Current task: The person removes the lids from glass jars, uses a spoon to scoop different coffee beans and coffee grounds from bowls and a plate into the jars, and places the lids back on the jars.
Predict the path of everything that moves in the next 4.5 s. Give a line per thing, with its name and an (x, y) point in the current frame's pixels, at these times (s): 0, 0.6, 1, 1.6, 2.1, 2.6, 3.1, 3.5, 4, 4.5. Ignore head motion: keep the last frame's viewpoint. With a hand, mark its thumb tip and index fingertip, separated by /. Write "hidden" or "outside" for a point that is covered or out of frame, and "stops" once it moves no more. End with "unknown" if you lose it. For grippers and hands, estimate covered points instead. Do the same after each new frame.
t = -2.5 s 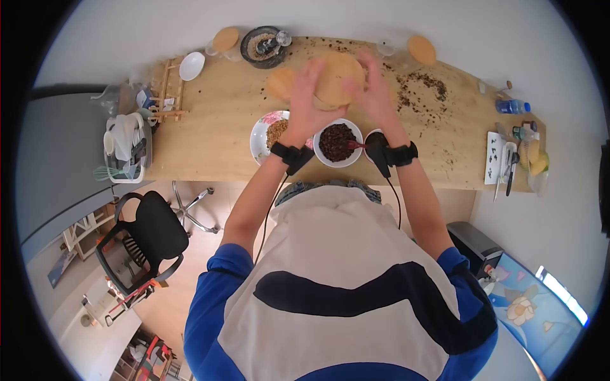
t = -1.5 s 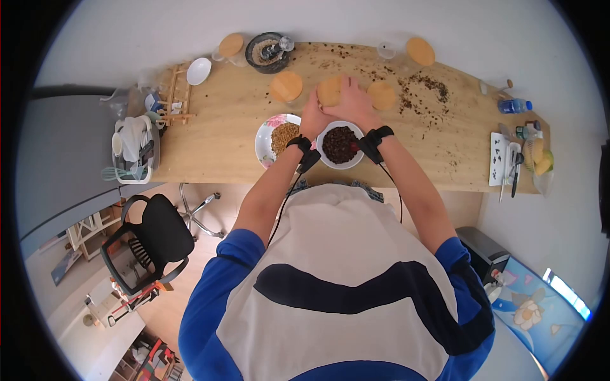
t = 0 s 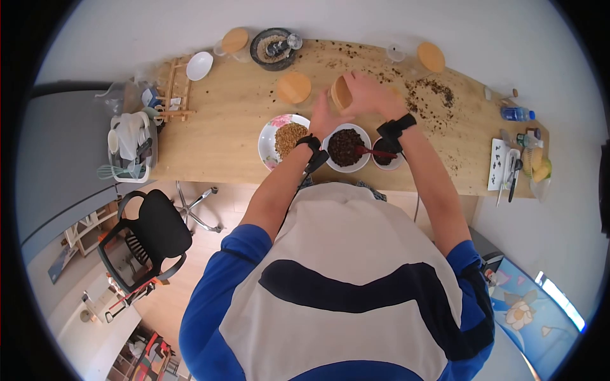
round wooden jar lid: (341, 92) (385, 103) (343, 135) (230, 143) (233, 144) (239, 151) stops
large clear glass jar: (335, 108) (345, 97) stops
reddish wooden spoon: (372, 151) (372, 151) (372, 151) (372, 151) (373, 162) (401, 176) (395, 175) (389, 166) (380, 161) (380, 159)
left hand: (350, 116)/(330, 87) (331, 130)/(317, 102) (352, 149)/(334, 116) (242, 137)/(216, 147) (246, 139)/(224, 144) (324, 160)/(322, 162) (330, 152)/(333, 156) (328, 151)/(330, 153) (327, 150)/(331, 152) (326, 130)/(339, 133)
right hand: (345, 111)/(347, 79) (371, 116)/(395, 90) (332, 169)/(350, 122) (376, 149)/(389, 141) (380, 148)/(382, 149) (384, 150)/(386, 149) (393, 154)/(393, 153) (391, 147)/(383, 148) (390, 145)/(381, 146) (395, 143)/(385, 145)

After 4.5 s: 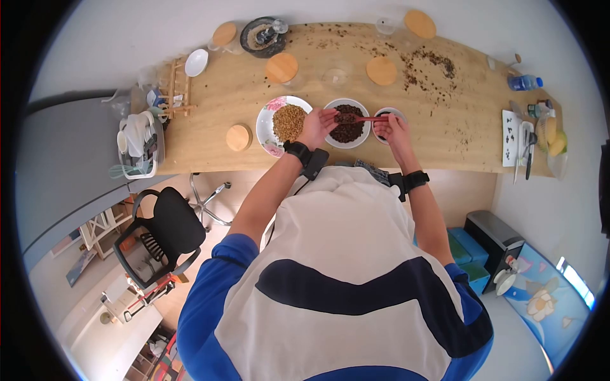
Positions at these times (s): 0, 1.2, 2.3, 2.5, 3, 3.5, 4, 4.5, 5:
reddish wooden spoon: (362, 119) (366, 55) (366, 121) (362, 122) (345, 114) (348, 62) (347, 62) (352, 104) (385, 122)
left hand: (320, 107)/(333, 110) (309, 75)/(318, 79) (324, 108)/(324, 114) (322, 102)/(333, 107) (327, 99)/(344, 95) (306, 47)/(325, 41) (302, 53)/(319, 50) (298, 78)/(303, 87) (321, 107)/(327, 112)
right hand: (392, 113)/(382, 117) (404, 88)/(400, 85) (385, 113)/(378, 119) (388, 114)/(380, 119) (390, 106)/(381, 110) (400, 66)/(390, 68) (372, 75)/(371, 72) (364, 113)/(365, 108) (388, 120)/(391, 119)

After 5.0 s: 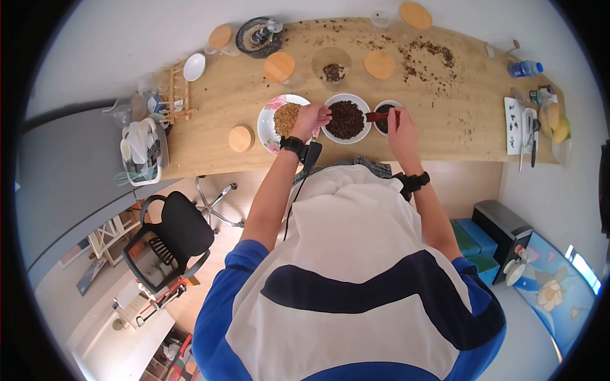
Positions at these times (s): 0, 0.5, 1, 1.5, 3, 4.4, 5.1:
reddish wooden spoon: (379, 115) (365, 117) (364, 116) (364, 114) (359, 109) (365, 115) (365, 117)
left hand: (321, 103)/(327, 108) (323, 111)/(328, 115) (318, 111)/(324, 115) (323, 103)/(334, 105) (290, 93)/(296, 93) (308, 112)/(315, 111) (310, 109)/(319, 107)
right hand: (388, 112)/(392, 112) (381, 108)/(377, 113) (383, 108)/(377, 114) (392, 106)/(384, 111) (374, 102)/(377, 99) (380, 107)/(376, 114) (389, 109)/(383, 114)

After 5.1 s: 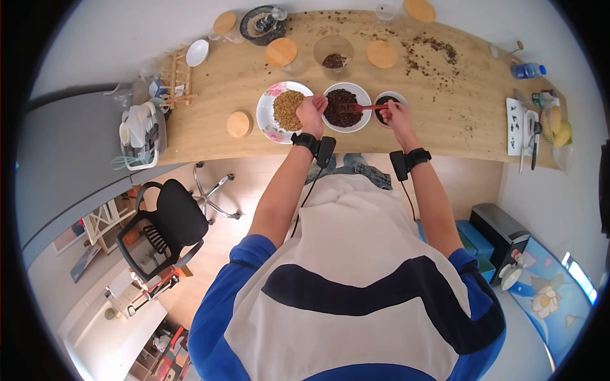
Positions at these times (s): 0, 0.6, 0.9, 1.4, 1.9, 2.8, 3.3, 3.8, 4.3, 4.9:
reddish wooden spoon: (366, 108) (359, 96) (357, 66) (357, 54) (347, 104) (366, 108) (360, 107) (364, 108) (361, 92) (363, 48)
left hand: (311, 96)/(320, 95) (319, 84)/(335, 76) (305, 55)/(323, 46) (287, 63)/(304, 56) (288, 87)/(303, 80) (304, 99)/(313, 98) (308, 101)/(317, 101) (310, 96)/(322, 95) (323, 81)/(340, 74) (312, 37)/(330, 33)
right hand: (390, 100)/(384, 105) (389, 90)/(382, 95) (393, 65)/(384, 70) (377, 59)/(375, 57) (357, 99)/(360, 96) (384, 101)/(382, 105) (379, 97)/(374, 102) (390, 99)/(384, 104) (394, 85)/(387, 90) (391, 48)/(385, 52)

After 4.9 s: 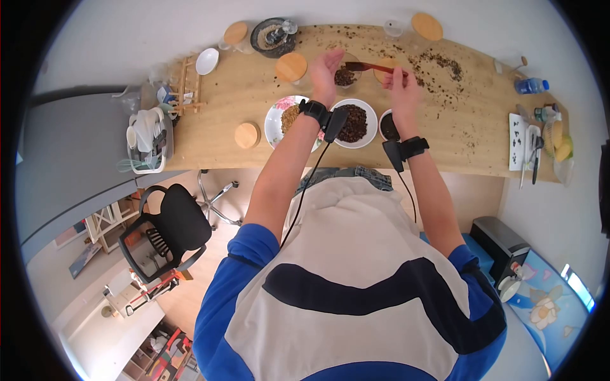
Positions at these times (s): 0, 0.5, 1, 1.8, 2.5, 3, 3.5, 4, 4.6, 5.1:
reddish wooden spoon: (372, 67) (381, 104) (364, 126) (378, 125) (368, 122) (369, 120) (367, 115) (370, 66) (382, 86) (357, 122)
left hand: (322, 54)/(339, 50) (301, 81)/(313, 83) (297, 106)/(304, 108) (304, 109)/(311, 112) (309, 114)/(315, 115) (313, 108)/(321, 110) (334, 103)/(351, 100) (311, 58)/(328, 50) (290, 88)/(304, 82) (282, 111)/(294, 105)
right hand: (398, 68)/(393, 71) (402, 105)/(402, 105) (369, 125)/(373, 125) (388, 122)/(390, 121) (387, 116)/(382, 119) (393, 114)/(387, 118) (398, 109)/(391, 113) (405, 69)/(397, 70) (400, 98)/(401, 92) (366, 130)/(365, 124)

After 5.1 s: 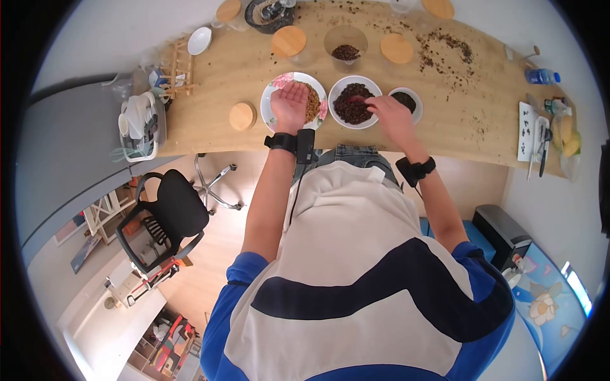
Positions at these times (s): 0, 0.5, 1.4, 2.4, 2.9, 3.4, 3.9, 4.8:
reddish wooden spoon: (362, 100) (384, 97) (373, 103) (380, 76) (376, 36) (394, 71) (370, 101) (378, 104)
left hand: (279, 89)/(292, 82) (277, 103)/(288, 95) (292, 104)/(304, 100) (339, 59)/(356, 50) (319, 18)/(339, 14) (305, 37)/(324, 37) (296, 76)/(309, 75) (313, 88)/(323, 89)
right hand: (372, 109)/(371, 103) (391, 103)/(393, 100) (395, 97)/(388, 101) (417, 78)/(408, 80) (411, 38)/(402, 41) (414, 78)/(416, 74) (374, 99)/(380, 99) (394, 100)/(394, 103)

